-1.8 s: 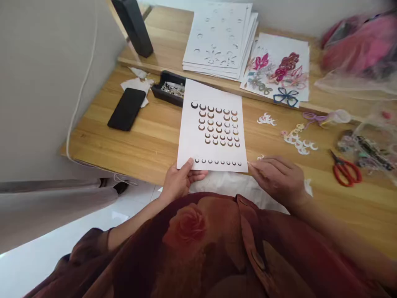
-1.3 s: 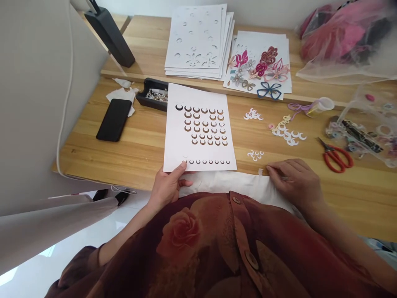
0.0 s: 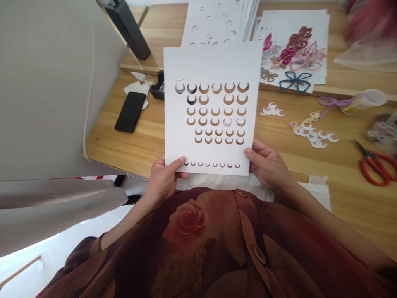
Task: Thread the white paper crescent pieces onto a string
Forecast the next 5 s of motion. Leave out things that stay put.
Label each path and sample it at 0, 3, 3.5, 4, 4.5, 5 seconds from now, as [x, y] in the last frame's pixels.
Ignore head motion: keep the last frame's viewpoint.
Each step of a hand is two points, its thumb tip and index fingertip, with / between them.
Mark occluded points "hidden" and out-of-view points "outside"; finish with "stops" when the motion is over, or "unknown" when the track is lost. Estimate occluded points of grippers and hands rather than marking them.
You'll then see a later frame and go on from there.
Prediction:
white paper sheet with crescent cutouts: [212, 112] [327, 42] [345, 36] [345, 63] [270, 118] [259, 107]
right hand: [242, 148]/[235, 141] [315, 128]/[300, 118] [321, 123]/[307, 114] [330, 136]/[323, 126] [298, 146]/[299, 136] [285, 136]/[283, 122]

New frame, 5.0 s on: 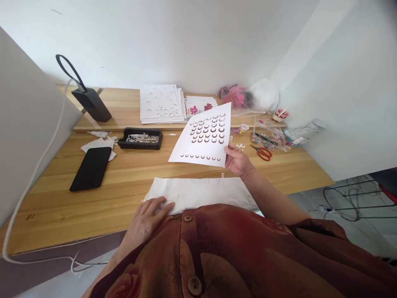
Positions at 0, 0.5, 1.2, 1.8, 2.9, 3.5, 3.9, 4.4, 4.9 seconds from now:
white paper sheet with crescent cutouts: [205, 137] [210, 137] [223, 147] [204, 141] [180, 137] [195, 132] [195, 137] [191, 136] [191, 137]
left hand: [168, 216]/[172, 205] [170, 213]/[172, 205] [215, 213]/[226, 206] [210, 185]/[208, 173] [186, 157]/[184, 153] [203, 155]/[196, 146] [205, 156]/[195, 146] stops
right hand: [222, 147]/[219, 142] [232, 150]/[226, 145] [247, 164]/[238, 155] [229, 156]/[221, 151] [237, 150]/[234, 153] [216, 153]/[217, 148] [215, 155]/[214, 149] [213, 159]/[211, 150] [213, 160]/[212, 150]

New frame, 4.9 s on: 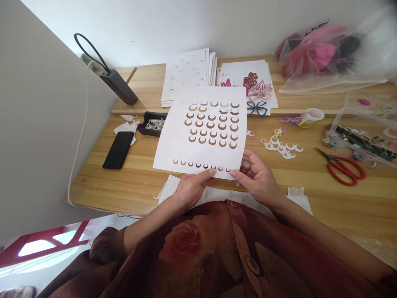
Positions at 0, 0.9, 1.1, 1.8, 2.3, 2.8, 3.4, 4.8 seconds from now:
white paper sheet with crescent cutouts: [204, 132] [204, 134] [204, 134] [204, 133] [203, 133] [204, 134] [198, 127] [172, 125]
left hand: [217, 167]/[209, 146] [215, 167]/[205, 146] [213, 168]/[207, 148] [213, 169]/[208, 150] [210, 170]/[202, 147] [200, 167]/[193, 147] [185, 159]/[178, 144] [163, 149]/[158, 135]
right hand: [229, 170]/[233, 153] [228, 171]/[230, 154] [227, 171]/[229, 154] [227, 170]/[229, 155] [228, 170]/[229, 153] [230, 167]/[232, 147] [239, 160]/[243, 135] [311, 138]/[312, 134]

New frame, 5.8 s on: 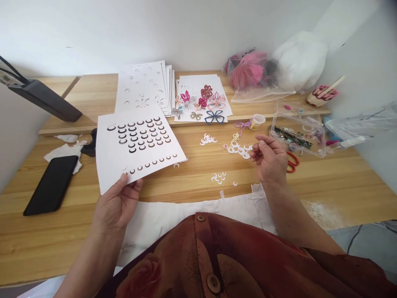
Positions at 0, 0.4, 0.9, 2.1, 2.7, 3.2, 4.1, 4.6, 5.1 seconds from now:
right hand: [258, 141]/[258, 137] [264, 138]/[264, 135] [268, 136]/[265, 134] [268, 133]/[257, 136] [277, 133]/[262, 134] [270, 134]/[259, 139] [254, 140]/[249, 140] [251, 140]/[248, 141] [255, 137]/[249, 140]

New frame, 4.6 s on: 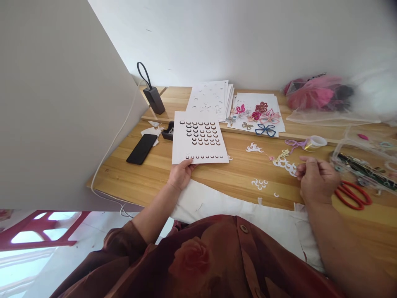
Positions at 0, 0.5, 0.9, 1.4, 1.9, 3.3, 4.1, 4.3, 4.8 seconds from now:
white paper sheet with crescent cutouts: [199, 137] [198, 138] [196, 140] [193, 142] [194, 139] [212, 98] [209, 101] stops
left hand: [194, 159]/[186, 146] [192, 160]/[183, 144] [190, 161]/[182, 146] [185, 163]/[178, 150] [185, 161]/[180, 149] [201, 109]/[199, 101] [195, 146]/[193, 132] [192, 149]/[192, 140] [204, 148]/[209, 141]
right hand: [306, 157]/[301, 158] [311, 155]/[302, 157] [319, 158]/[309, 159] [323, 158]/[311, 161] [315, 159]/[306, 161] [303, 156]/[292, 161] [324, 156]/[310, 160] [328, 155]/[315, 159] [324, 154]/[312, 159]

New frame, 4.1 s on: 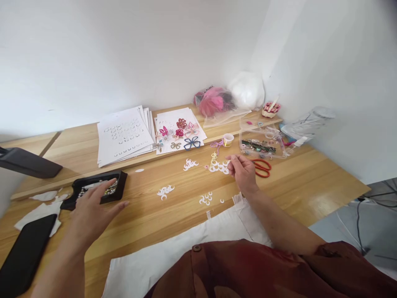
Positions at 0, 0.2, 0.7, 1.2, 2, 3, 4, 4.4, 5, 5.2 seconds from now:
small pink threaded craft piece: [207, 167] [207, 167] [207, 167] [207, 167] [202, 163] [187, 173] [171, 185] [174, 188] stops
left hand: [124, 197]/[115, 181] [125, 200]/[121, 187] [137, 193]/[141, 180] [139, 193]/[141, 181] [135, 190]/[137, 181] [180, 189]/[179, 183] [174, 188]/[169, 181] [177, 192]/[173, 184] [175, 191]/[176, 183] [175, 191]/[178, 185]
right hand: [230, 155]/[227, 159] [232, 154]/[228, 158] [230, 154]/[227, 159] [226, 157]/[223, 162] [200, 167]/[201, 166] [186, 172]/[189, 171] [177, 194]/[178, 196] [181, 196]/[178, 197] [182, 196]/[179, 197] [181, 197]/[179, 201]

